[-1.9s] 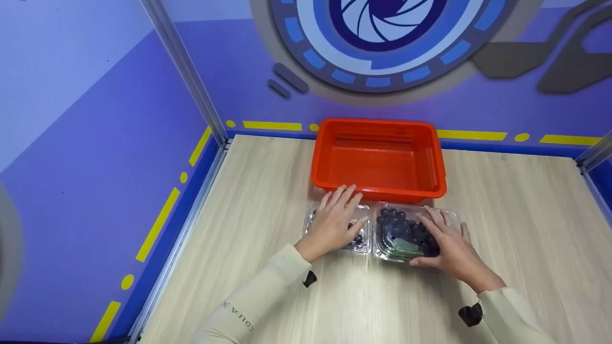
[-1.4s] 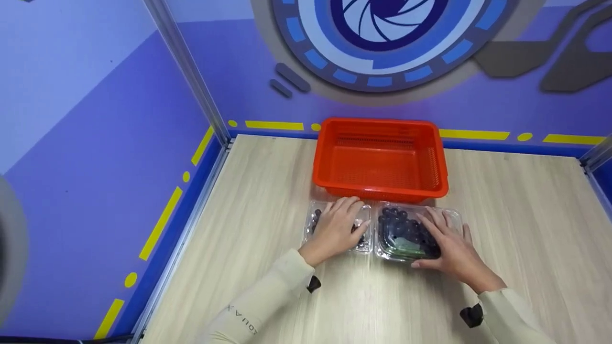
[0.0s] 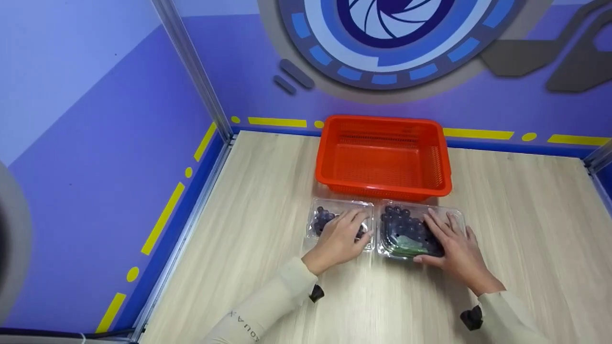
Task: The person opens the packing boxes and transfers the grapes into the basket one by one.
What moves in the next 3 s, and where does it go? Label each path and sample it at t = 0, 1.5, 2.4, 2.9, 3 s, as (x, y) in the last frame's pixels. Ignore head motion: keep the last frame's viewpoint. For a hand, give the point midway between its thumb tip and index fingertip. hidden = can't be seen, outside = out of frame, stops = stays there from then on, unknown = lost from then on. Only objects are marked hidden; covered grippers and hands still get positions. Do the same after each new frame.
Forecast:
left hand: (374, 225) (372, 249) (376, 256) stops

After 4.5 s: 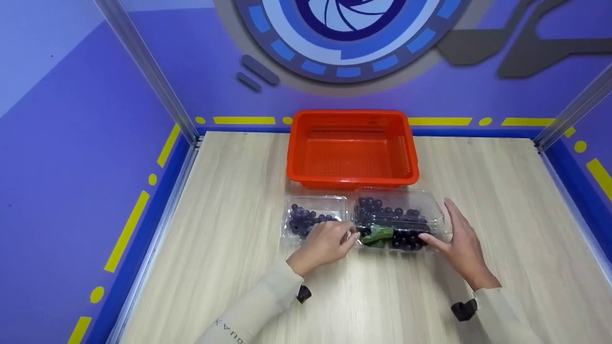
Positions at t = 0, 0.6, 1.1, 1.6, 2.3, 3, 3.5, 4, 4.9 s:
left hand: (359, 238) (360, 231) (361, 224) (361, 215) (361, 209) (365, 200) (366, 195) (366, 201) (370, 207)
right hand: (436, 220) (438, 224) (437, 229) (437, 235) (439, 237) stops

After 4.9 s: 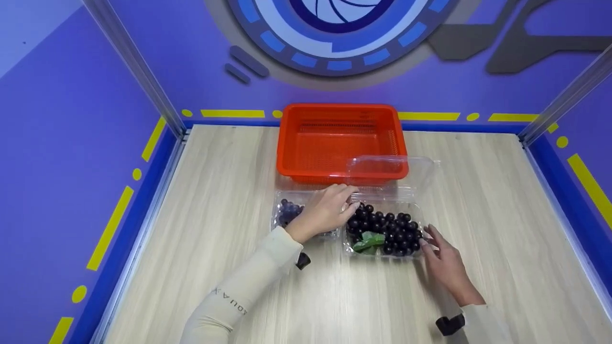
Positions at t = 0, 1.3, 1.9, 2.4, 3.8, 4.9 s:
left hand: (361, 202) (367, 208) (370, 210) (372, 212) (373, 214) (375, 216)

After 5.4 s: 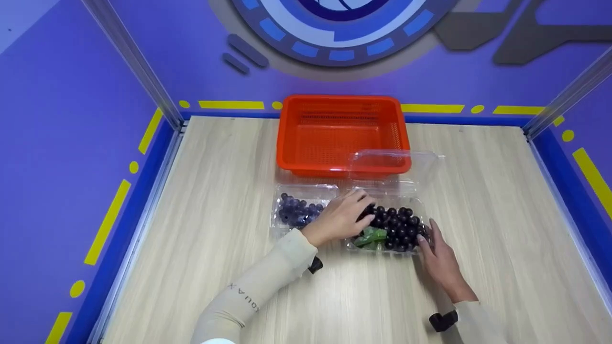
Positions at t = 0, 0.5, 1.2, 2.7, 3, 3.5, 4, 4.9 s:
left hand: (378, 213) (383, 218) (389, 226) (391, 229) stops

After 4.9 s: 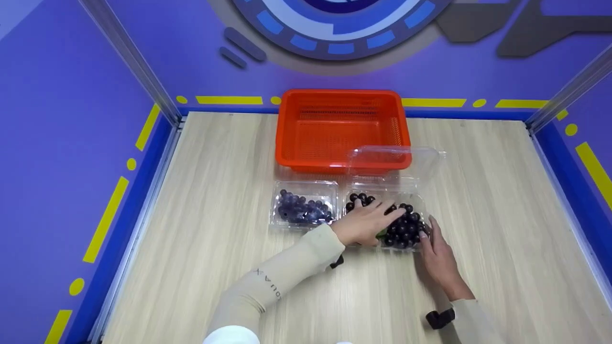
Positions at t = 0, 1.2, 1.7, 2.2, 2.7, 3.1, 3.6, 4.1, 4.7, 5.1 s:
left hand: (394, 229) (395, 229) (400, 231) (404, 222) (413, 217) (414, 217) (413, 213) (403, 219) stops

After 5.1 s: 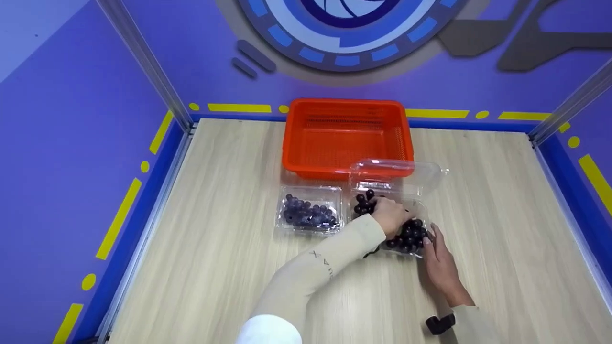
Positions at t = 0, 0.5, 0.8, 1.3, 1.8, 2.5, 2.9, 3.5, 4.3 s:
bunch of dark grapes with green leaf: (390, 224) (388, 223) (388, 222) (388, 220) (387, 219) (387, 216) (387, 212) stops

